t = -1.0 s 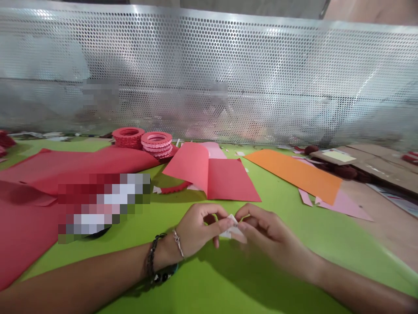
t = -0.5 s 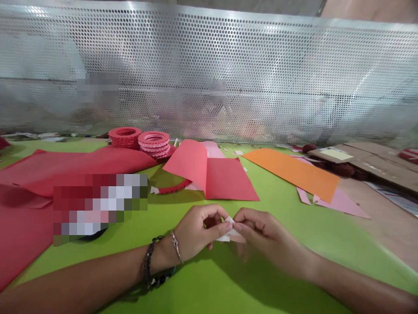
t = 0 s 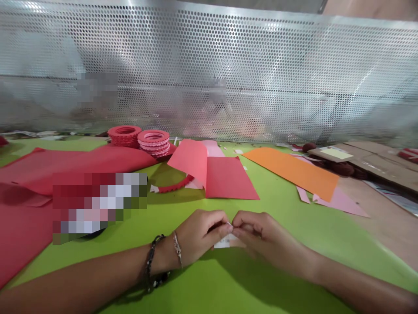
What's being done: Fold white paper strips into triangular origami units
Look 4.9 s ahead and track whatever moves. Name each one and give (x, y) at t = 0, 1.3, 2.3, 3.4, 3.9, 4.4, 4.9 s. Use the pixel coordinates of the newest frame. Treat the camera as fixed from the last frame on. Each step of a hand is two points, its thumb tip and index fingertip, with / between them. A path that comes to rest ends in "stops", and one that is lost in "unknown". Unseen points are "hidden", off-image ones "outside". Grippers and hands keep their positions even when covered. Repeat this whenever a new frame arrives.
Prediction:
white paper strip folded into a triangular unit: (228, 239) (229, 227) (227, 222) (227, 219) (224, 218) (231, 235) (228, 231)
left hand: (234, 228)/(225, 240) (238, 236)/(231, 256) (232, 226)/(229, 250) (232, 222)/(236, 230) (230, 216)/(230, 236) (237, 247)/(235, 253) (231, 221)/(225, 238)
right hand: (233, 230)/(240, 243) (231, 227)/(239, 239) (237, 219)/(235, 226) (237, 221)/(240, 227) (248, 244)/(231, 240) (238, 253)/(229, 229) (235, 242)/(232, 244)

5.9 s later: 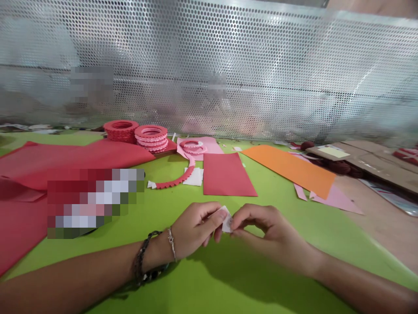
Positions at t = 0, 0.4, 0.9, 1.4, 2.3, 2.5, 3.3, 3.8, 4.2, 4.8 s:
white paper strip folded into a triangular unit: (226, 221) (227, 223) (229, 225) (230, 227) (228, 220) (229, 222) (235, 215) (222, 232) (220, 240) (221, 235)
left hand: (229, 213)/(222, 233) (230, 213)/(220, 232) (234, 214)/(224, 234) (234, 224)/(233, 246) (231, 223)/(231, 239) (232, 229)/(229, 242) (158, 163)/(159, 164) (224, 236)/(225, 262) (231, 259)/(229, 265) (226, 242)/(229, 260)
right hand: (234, 232)/(229, 234) (237, 232)/(233, 238) (244, 240)/(233, 242) (238, 228)/(238, 232) (237, 223)/(238, 232) (239, 223)/(239, 230) (240, 211)/(239, 219) (231, 235)/(232, 244) (236, 257)/(232, 255) (225, 245)/(220, 238)

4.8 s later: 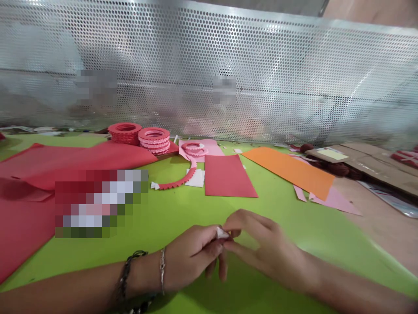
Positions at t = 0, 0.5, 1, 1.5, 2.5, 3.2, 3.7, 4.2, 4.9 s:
white paper strip folded into a triangular unit: (223, 234) (227, 239) (225, 254) (226, 244) (214, 201) stops
white printed paper strip: (195, 178) (195, 178) (195, 178) (195, 178) (195, 178) (199, 176) (201, 177) (187, 163) (157, 135)
left hand: (228, 241)/(230, 258) (228, 245)/(214, 256) (229, 258)/(217, 277) (227, 250)/(210, 266) (203, 182)/(196, 181) (198, 183)/(194, 181) (200, 181)/(192, 182) unknown
right hand: (227, 242)/(222, 236) (232, 237)/(230, 244) (234, 253)/(235, 272) (228, 247)/(232, 255) (235, 214)/(225, 212) (235, 216)/(225, 220) (233, 213)/(223, 219) (233, 213)/(223, 215) (237, 204)/(228, 196)

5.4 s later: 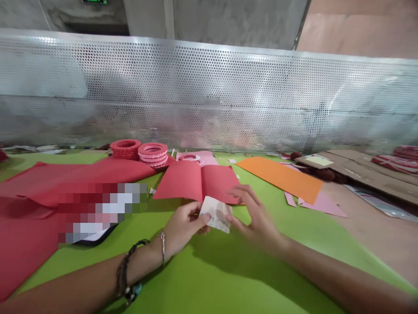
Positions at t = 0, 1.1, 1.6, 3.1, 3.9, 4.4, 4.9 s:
white printed paper strip: (216, 214) (218, 228) (218, 234) (208, 206) (228, 242) (220, 226) (222, 232)
left hand: (214, 215)/(213, 214) (218, 222)/(215, 222) (219, 222)/(215, 228) (212, 215)/(208, 215) (226, 245)/(224, 272) (221, 231)/(224, 257) (218, 232)/(221, 260)
right hand: (225, 215)/(224, 194) (215, 225)/(215, 237) (217, 223)/(218, 241) (227, 234)/(217, 212) (227, 221)/(235, 235) (236, 218)/(227, 211) (230, 232)/(221, 225)

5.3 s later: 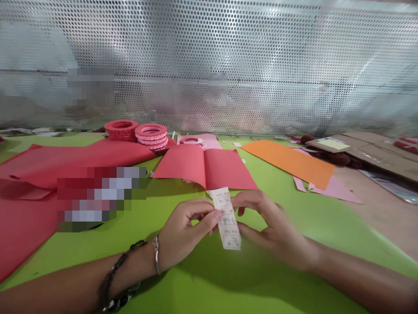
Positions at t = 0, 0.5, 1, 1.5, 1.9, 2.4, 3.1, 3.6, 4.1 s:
white printed paper strip: (227, 219) (226, 220) (225, 226) (229, 217) (231, 219) (230, 221) (225, 210) (222, 233) (216, 242)
left hand: (221, 212)/(216, 233) (220, 212)/(216, 232) (223, 211)/(217, 214) (225, 218)/(226, 227) (225, 216)/(236, 228) (227, 223)/(232, 239) (222, 213)/(228, 220) (224, 226)/(221, 235) (225, 223)/(215, 242)
right hand: (236, 220)/(228, 205) (233, 223)/(226, 218) (232, 231)/(224, 235) (231, 215)/(233, 226) (227, 215)/(235, 225) (225, 219)/(234, 222) (228, 211)/(233, 231) (229, 232)/(243, 248) (225, 239)/(234, 254)

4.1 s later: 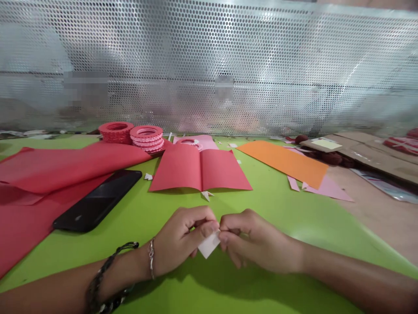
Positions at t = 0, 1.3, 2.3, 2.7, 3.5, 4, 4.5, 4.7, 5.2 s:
white printed paper strip: (210, 243) (218, 224) (220, 223) (210, 225) (215, 231) (215, 225) (214, 223) (214, 217) (214, 213)
left hand: (219, 224)/(209, 243) (230, 232)/(231, 239) (225, 223)/(237, 230) (213, 218)/(219, 229) (224, 238)/(216, 230) (226, 232)/(218, 227) (222, 233)/(217, 229) (217, 226)/(213, 227) (217, 220)/(214, 230)
right hand: (219, 239)/(228, 255) (220, 245)/(216, 243) (226, 233)/(220, 217) (231, 224)/(226, 228) (235, 243)/(233, 244) (227, 234)/(224, 237) (224, 223)/(225, 219) (220, 224)/(222, 225) (220, 222)/(222, 228)

